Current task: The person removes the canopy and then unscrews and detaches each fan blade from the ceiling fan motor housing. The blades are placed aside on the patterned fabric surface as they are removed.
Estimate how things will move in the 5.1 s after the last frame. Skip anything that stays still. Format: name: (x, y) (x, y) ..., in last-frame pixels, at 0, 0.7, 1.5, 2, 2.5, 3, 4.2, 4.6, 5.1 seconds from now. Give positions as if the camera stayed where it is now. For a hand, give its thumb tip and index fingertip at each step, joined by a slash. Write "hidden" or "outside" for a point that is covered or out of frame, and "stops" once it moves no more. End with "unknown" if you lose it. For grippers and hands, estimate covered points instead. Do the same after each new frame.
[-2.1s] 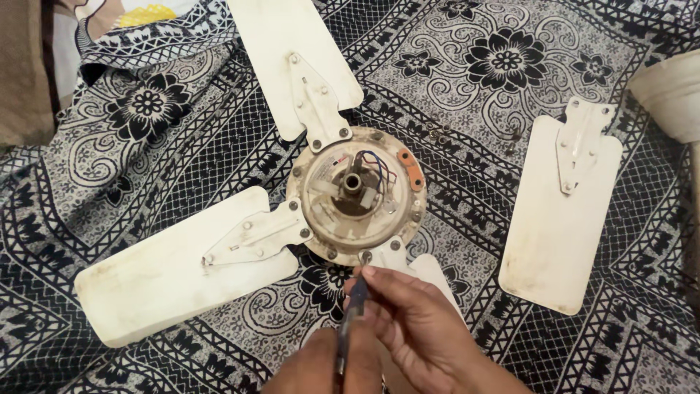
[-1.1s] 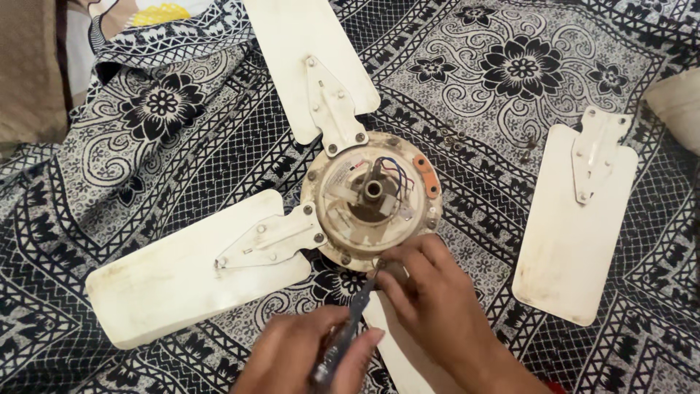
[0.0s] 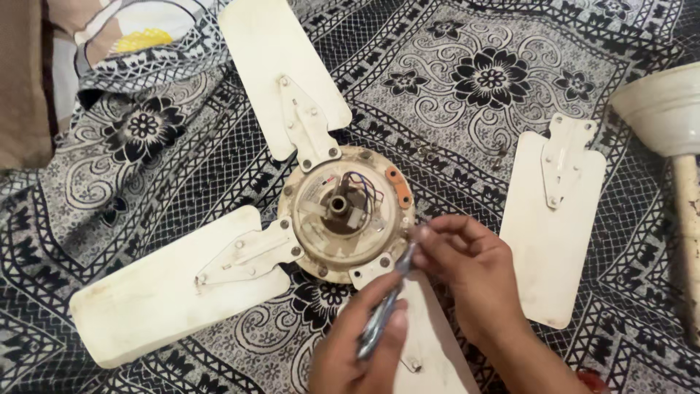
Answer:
blue screwdriver: (385, 303) (479, 214) (361, 317) (360, 321) hidden hidden hidden hidden (373, 317)
left hand: (398, 318)/(391, 278) (489, 225)/(479, 196) (361, 336)/(357, 318) (365, 337)/(356, 315) (421, 299)/(400, 306) (420, 316)/(413, 282) (407, 281)/(379, 322) (389, 319)/(376, 282) (389, 328)/(343, 347)
right hand: (431, 236)/(429, 229) (534, 175)/(505, 171) (380, 291)/(383, 290) (384, 288)/(390, 287) (386, 304)/(381, 283) (384, 299)/(386, 277) (383, 300)/(389, 278) (376, 315)/(374, 276) (367, 325)/(364, 292)

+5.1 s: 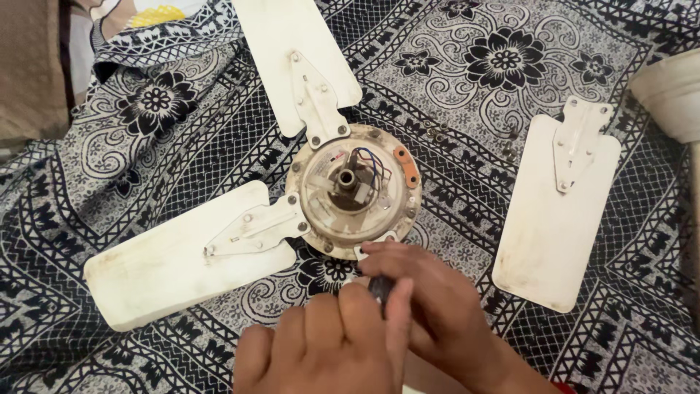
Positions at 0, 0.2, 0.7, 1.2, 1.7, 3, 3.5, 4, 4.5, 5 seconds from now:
blue screwdriver: (381, 289) (367, 304) (392, 299) (396, 292) hidden (374, 278) (394, 286) (378, 281) (390, 294) (379, 291)
left hand: (395, 300)/(350, 317) (376, 303)/(369, 286) (421, 326)/(384, 316) (393, 310)/(367, 293) (382, 301)/(378, 281) (392, 282)/(366, 288) (419, 316)/(393, 311) (393, 331)/(359, 303) (410, 309)/(385, 312) (386, 302)/(370, 305)
right hand: (374, 296)/(373, 264) (367, 299)/(359, 269) (375, 297)/(372, 272) (379, 290)/(372, 263) (377, 295)/(366, 270) (393, 261)/(375, 252) (399, 259)/(381, 256) (394, 255)/(385, 265) (396, 255)/(380, 263) (394, 252)/(380, 268)

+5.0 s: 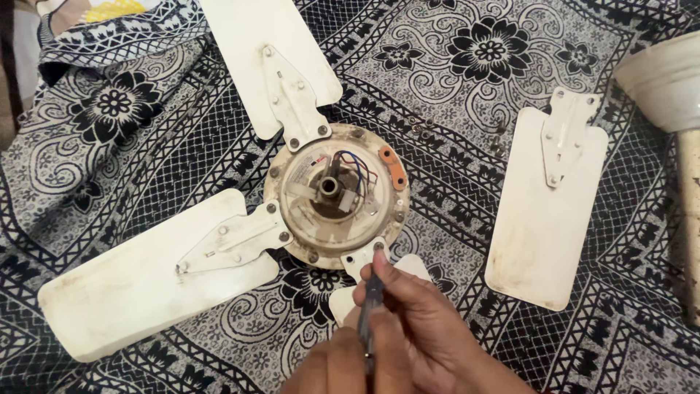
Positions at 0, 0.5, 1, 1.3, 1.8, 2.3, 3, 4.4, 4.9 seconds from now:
blue screwdriver: (371, 306) (380, 298) (380, 289) (387, 279) (361, 272) (371, 270) hidden hidden hidden
left hand: (379, 318)/(362, 322) (384, 315)/(362, 317) (380, 307)/(376, 313) (406, 291)/(383, 300) (351, 293)/(324, 262) (343, 331)/(341, 271) (418, 263)/(400, 245) (416, 303)/(442, 249) (436, 289)/(416, 252)
right hand: (386, 261)/(371, 278) (387, 260)/(371, 274) (384, 294)/(362, 294) (388, 294)/(363, 287) (372, 289)/(369, 253) (386, 269)/(359, 258) (399, 261)/(398, 231) (401, 266)/(384, 232) (404, 265)/(390, 227)

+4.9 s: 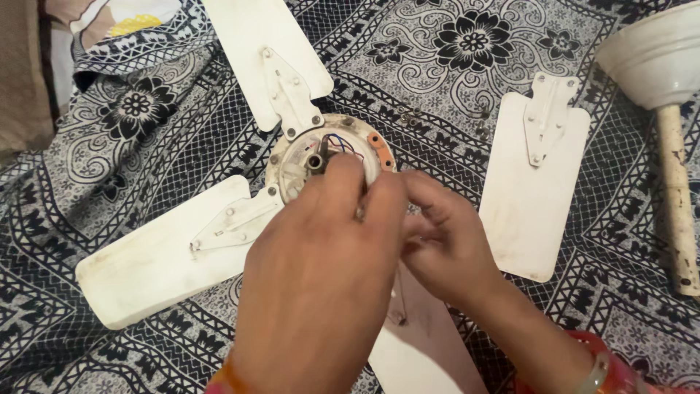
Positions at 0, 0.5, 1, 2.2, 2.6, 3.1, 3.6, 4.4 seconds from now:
blue screwdriver: hidden hidden hidden (440, 172) (457, 160) (444, 177) (359, 230) (324, 249)
white fan blade: (418, 344) (418, 344) (418, 344) (418, 344) (418, 344) (418, 344) (418, 344) (400, 255)
left hand: (404, 231)/(386, 200) (382, 239)/(387, 200) (385, 225)/(345, 215) (429, 207)/(420, 201) (453, 184)/(445, 181) (440, 196)/(432, 188) (364, 256)/(341, 236) (360, 257)/(327, 249)
right hand: (390, 228)/(375, 194) (376, 226)/(367, 198) (383, 234)/(377, 202) (462, 165)/(447, 151) (517, 140)/(488, 142) (498, 148)/(465, 147) (402, 233)/(406, 219) (433, 222)/(424, 196)

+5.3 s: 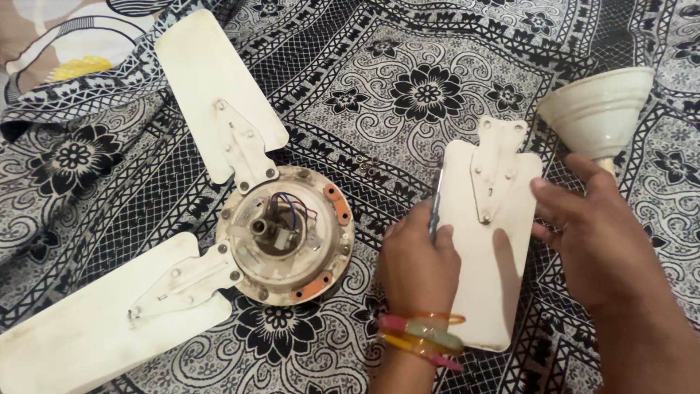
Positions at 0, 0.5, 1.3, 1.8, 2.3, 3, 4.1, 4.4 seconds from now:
blue screwdriver: (435, 210) (451, 202) (450, 198) (433, 196) (272, 255) (175, 225) (253, 270) (274, 280)
white fan blade: (489, 241) (495, 235) (491, 235) (493, 221) (485, 247) stops
ceiling fan motor housing with blades: (284, 234) (284, 234) (284, 234) (284, 234) (284, 234) (300, 236) (313, 205) (315, 205)
left hand: (447, 230)/(434, 207) (458, 223)/(446, 203) (453, 223)/(442, 204) (439, 220)/(424, 196) (286, 249)/(276, 240) (186, 244)/(170, 240) (264, 294)/(254, 294) (286, 302)/(272, 302)
right hand: (541, 180)/(570, 162) (568, 161)/(559, 169) (552, 167)/(538, 178) (448, 206)/(456, 172) (318, 283)/(305, 266) (315, 304)/(304, 318) (357, 264)/(365, 236) (355, 266)/(364, 230)

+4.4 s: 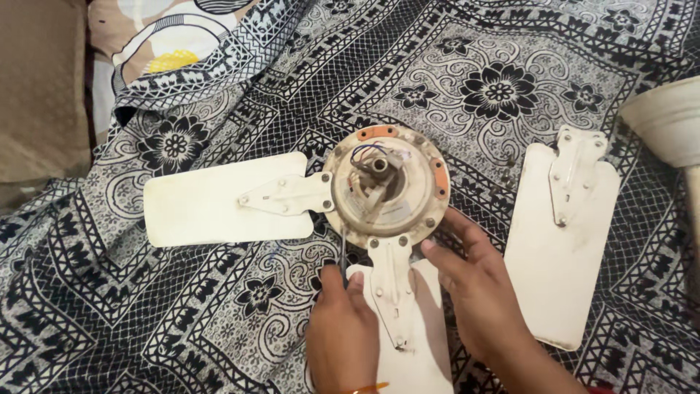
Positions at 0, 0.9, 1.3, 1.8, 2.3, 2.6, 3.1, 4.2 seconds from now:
left hand: (355, 278)/(341, 278) (343, 275)/(338, 252) (340, 276)/(337, 261) (379, 257)/(367, 246) (384, 269)/(385, 255) (386, 250)/(386, 246) (386, 250)/(386, 249) (355, 278)/(345, 245)
right hand: (428, 246)/(433, 213) (400, 267)/(395, 250) (398, 268)/(394, 249) (384, 295)/(374, 246) (388, 267)/(361, 264) (378, 248)/(346, 245) (385, 250)/(357, 248) (368, 242)/(349, 240)

